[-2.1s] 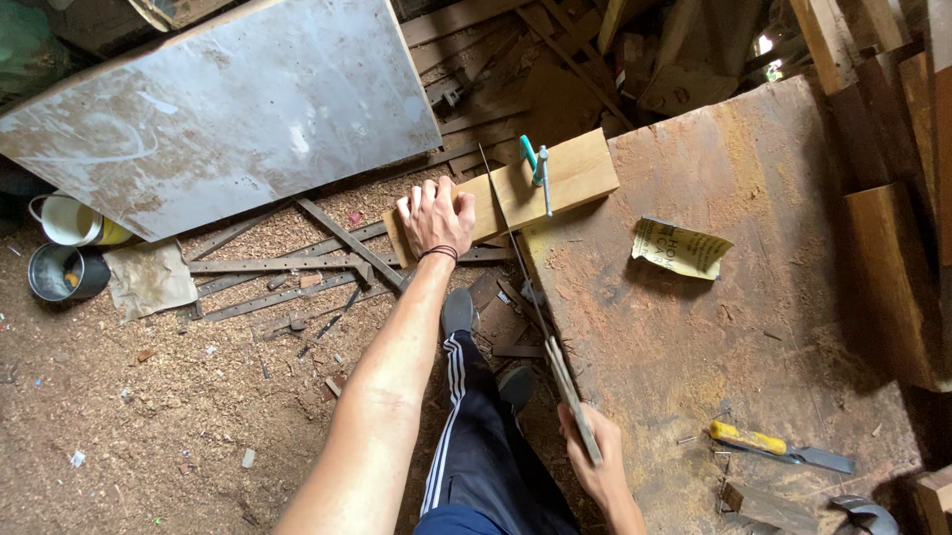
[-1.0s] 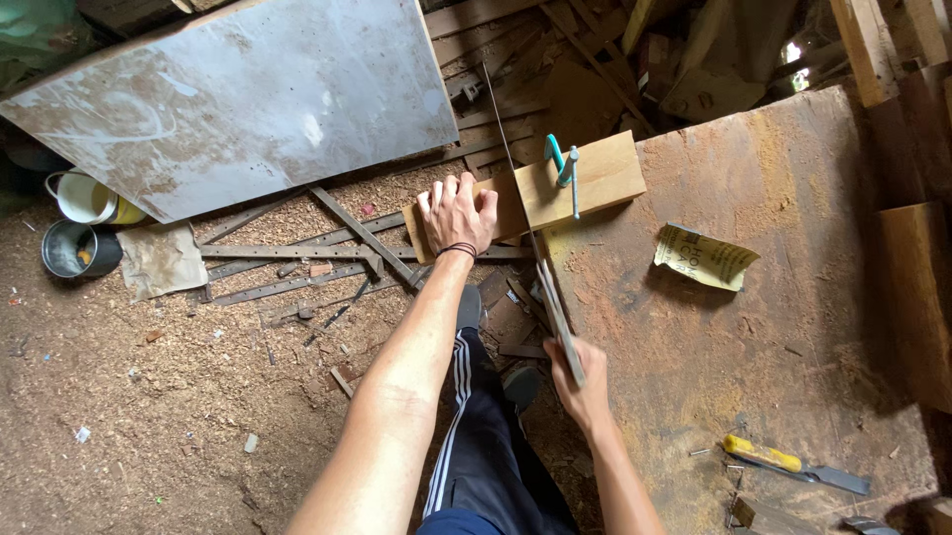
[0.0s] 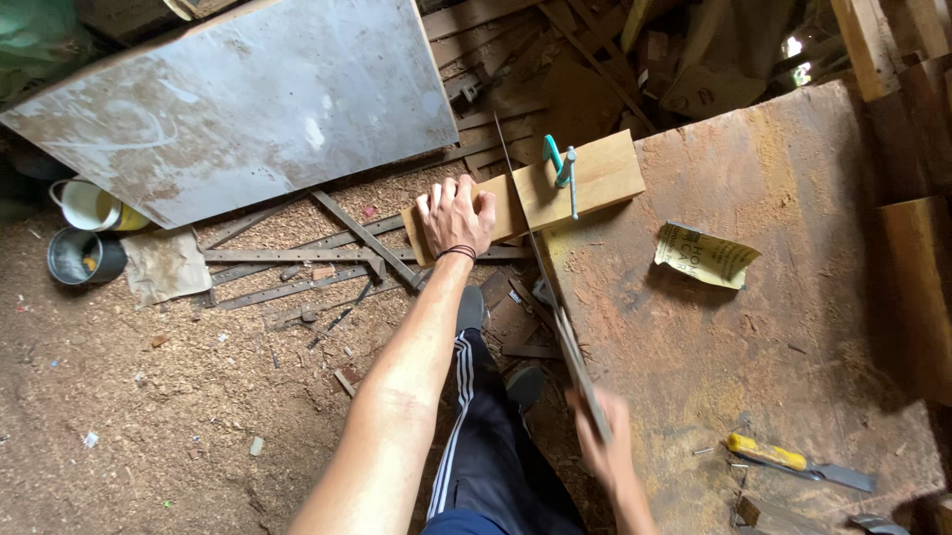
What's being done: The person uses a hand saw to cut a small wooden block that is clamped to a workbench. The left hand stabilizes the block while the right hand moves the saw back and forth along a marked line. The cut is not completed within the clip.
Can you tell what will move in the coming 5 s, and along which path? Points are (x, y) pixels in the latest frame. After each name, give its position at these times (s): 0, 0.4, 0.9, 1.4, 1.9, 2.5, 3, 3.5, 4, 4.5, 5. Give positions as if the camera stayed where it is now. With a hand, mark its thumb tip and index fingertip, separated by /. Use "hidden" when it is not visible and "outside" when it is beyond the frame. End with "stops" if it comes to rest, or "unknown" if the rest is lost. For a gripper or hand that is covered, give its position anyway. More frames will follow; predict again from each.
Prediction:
hand saw: (552, 297) (533, 243) (573, 356) (568, 357) (544, 272) (549, 283) (543, 263) (540, 274) (561, 333) (573, 359) (569, 355)
right hand: (580, 403)/(575, 414) (554, 352)/(559, 358) (597, 454)/(594, 449) (583, 452)/(581, 454) (570, 391)/(566, 394) (572, 396)/(570, 401) (569, 378)/(569, 383) (567, 384)/(568, 396) (588, 433)/(587, 427) (593, 456)/(590, 449) (592, 454)/(595, 452)

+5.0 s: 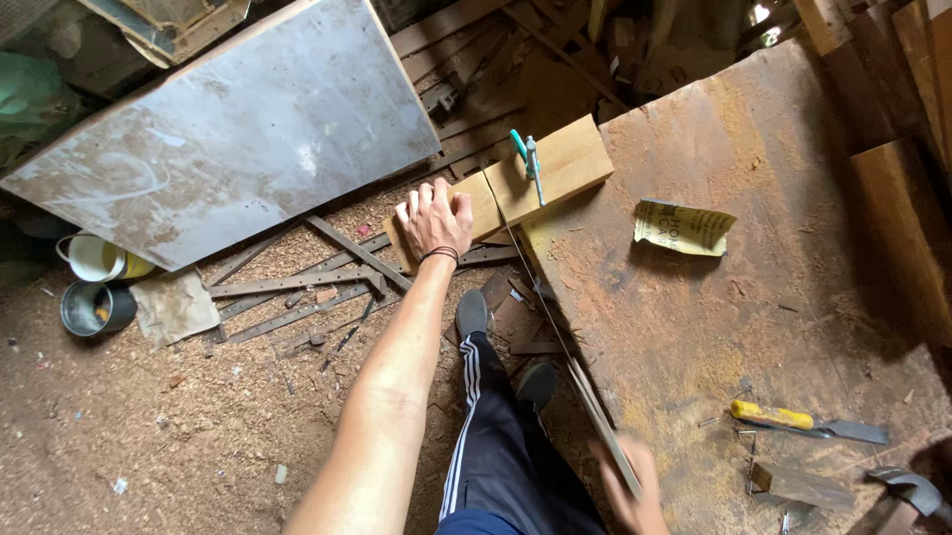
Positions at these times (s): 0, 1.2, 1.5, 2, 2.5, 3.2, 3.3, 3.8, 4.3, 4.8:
hand saw: (564, 348) (561, 322) (547, 314) (558, 351) (570, 358) (532, 284) (526, 259) (533, 273) (539, 285) (545, 304)
right hand: (596, 444)/(599, 443) (597, 431)/(597, 432) (578, 416)/(576, 417) (588, 446)/(584, 441) (600, 445)/(597, 447) (562, 385)/(563, 387) (561, 367)/(561, 374) (569, 384)/(567, 375) (574, 395)/(572, 397) (584, 410)/(582, 409)

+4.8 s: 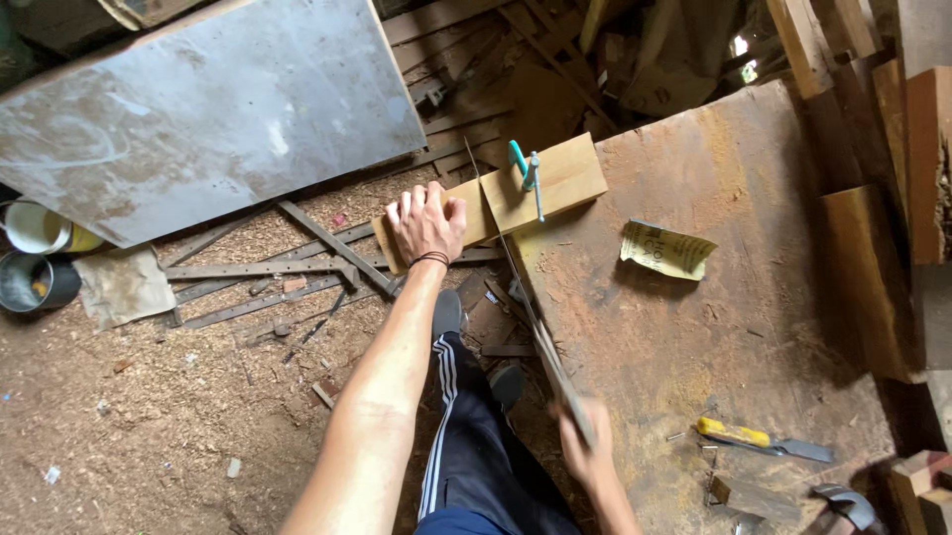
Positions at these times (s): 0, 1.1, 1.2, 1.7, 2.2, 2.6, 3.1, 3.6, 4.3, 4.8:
hand saw: (531, 309) (555, 374) (541, 348) (541, 329) (525, 286) (520, 275) (538, 315) (532, 313) (556, 341) (554, 326)
right hand: (563, 416)/(560, 415) (578, 469)/(574, 468) (563, 443)/(561, 455) (563, 418)/(563, 433) (554, 393)/(550, 399) (546, 379)/(543, 375) (577, 416)/(575, 413) (556, 408)/(561, 424) (571, 401)/(577, 412) (574, 396)/(575, 398)

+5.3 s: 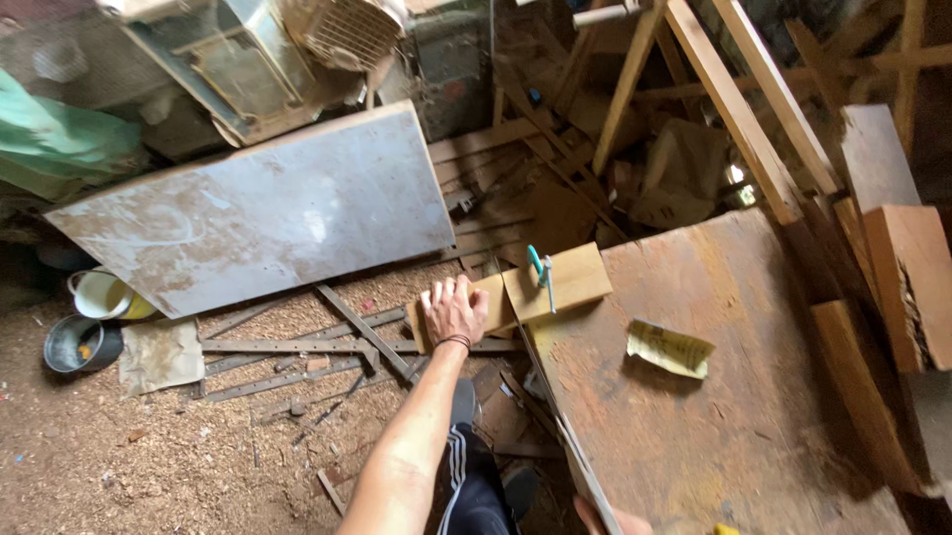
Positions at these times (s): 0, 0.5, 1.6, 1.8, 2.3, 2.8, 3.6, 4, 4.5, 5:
hand saw: (555, 404) (516, 316) (553, 404) (536, 360) (571, 470) (555, 418) (570, 466) (538, 390) (540, 374) (564, 447)
right hand: (577, 478)/(579, 494) (532, 385)/(546, 417) (582, 502)/(594, 529) (570, 455)/(573, 485) (587, 525)/outside (567, 461)/(576, 489) (563, 453)/(569, 479) (561, 469)/(566, 496) (563, 454)/(567, 479) (570, 454)/(573, 477)

